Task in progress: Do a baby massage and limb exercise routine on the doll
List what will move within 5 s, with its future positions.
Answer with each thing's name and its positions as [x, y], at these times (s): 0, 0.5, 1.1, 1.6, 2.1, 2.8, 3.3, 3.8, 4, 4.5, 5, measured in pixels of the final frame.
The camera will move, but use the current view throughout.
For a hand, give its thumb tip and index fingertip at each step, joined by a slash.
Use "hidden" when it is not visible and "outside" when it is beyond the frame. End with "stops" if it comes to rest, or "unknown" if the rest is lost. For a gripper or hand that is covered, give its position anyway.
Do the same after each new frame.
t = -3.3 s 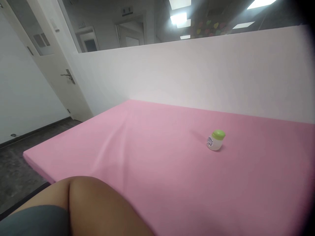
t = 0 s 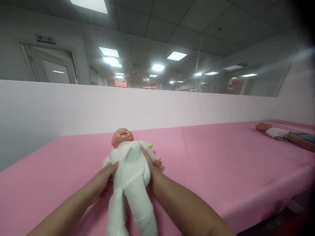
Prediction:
baby doll in white bodysuit: [131, 172] [127, 176] [126, 180] [126, 180] [125, 181] [128, 181] [128, 182] [127, 183] [122, 188] [121, 190] [121, 186]
right hand: [142, 148]/[138, 155] [139, 152]/[129, 162] [140, 159]/[142, 169] [138, 161]/[138, 164] [122, 176]/[128, 159] [129, 171]/[132, 159] [131, 172]/[134, 159] [131, 174]/[129, 158] [133, 175]/[129, 161] [128, 180]/[130, 169] [130, 177]/[130, 166]

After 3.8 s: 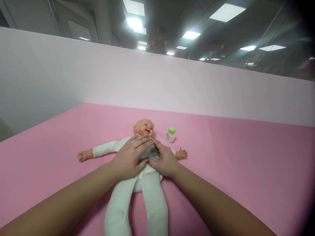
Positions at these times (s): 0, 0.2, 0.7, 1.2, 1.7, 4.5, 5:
baby doll in white bodysuit: [144, 167] [138, 170] [136, 171] [136, 167] [139, 167] [141, 152] [145, 134]
left hand: [145, 158]/[152, 141] [142, 160]/[148, 142] [141, 158]/[144, 146] [143, 157]/[146, 141] [145, 156]/[147, 142] unknown
right hand: [149, 158]/[148, 139] [151, 159]/[148, 142] [145, 163]/[147, 151] [147, 161]/[148, 147] [149, 153]/[150, 147] [151, 129]/[151, 123] [151, 129]/[151, 124]

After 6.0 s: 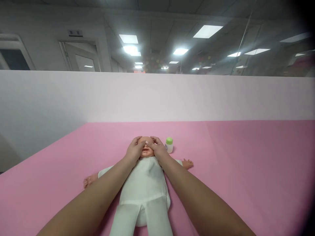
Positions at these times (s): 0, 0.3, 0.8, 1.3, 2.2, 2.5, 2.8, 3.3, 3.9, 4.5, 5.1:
baby doll in white bodysuit: [145, 187] [145, 187] [148, 183] [148, 184] [148, 183] [149, 183] [148, 183] [150, 185] [150, 185] [150, 184] [151, 182]

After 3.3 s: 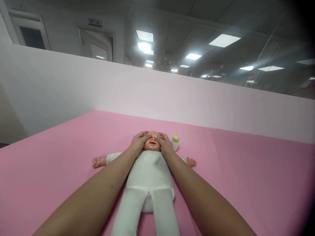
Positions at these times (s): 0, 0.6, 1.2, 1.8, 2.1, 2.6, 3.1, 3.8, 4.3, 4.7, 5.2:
left hand: [151, 134]/[149, 131] [148, 133]/[149, 130] [153, 134]/[149, 132] [149, 132]/[149, 131] [151, 132]/[150, 132] [152, 133]/[151, 132] [150, 132]/[151, 131] [151, 132]/[151, 131] [153, 148]/[149, 131] [155, 142]/[153, 136] [149, 134]/[152, 134]
right hand: [156, 136]/[158, 133] [159, 135]/[158, 132] [155, 136]/[157, 132] [159, 134]/[157, 131] [157, 136]/[157, 131] [157, 134]/[157, 133] [158, 135]/[158, 132] [159, 135]/[158, 130] [154, 146]/[162, 130] [155, 141]/[163, 130] [160, 136]/[160, 129]

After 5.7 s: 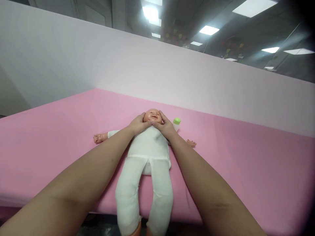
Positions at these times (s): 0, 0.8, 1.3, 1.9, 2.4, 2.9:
left hand: [154, 121]/[151, 116] [150, 114]/[150, 114] [153, 119]/[151, 114] [151, 114]/[151, 117] [152, 115]/[149, 119] [153, 120]/[150, 115]
right hand: [153, 122]/[160, 111] [159, 116]/[159, 111] [154, 119]/[159, 110] [159, 117]/[159, 111] [153, 122]/[159, 111] [152, 123]/[159, 111]

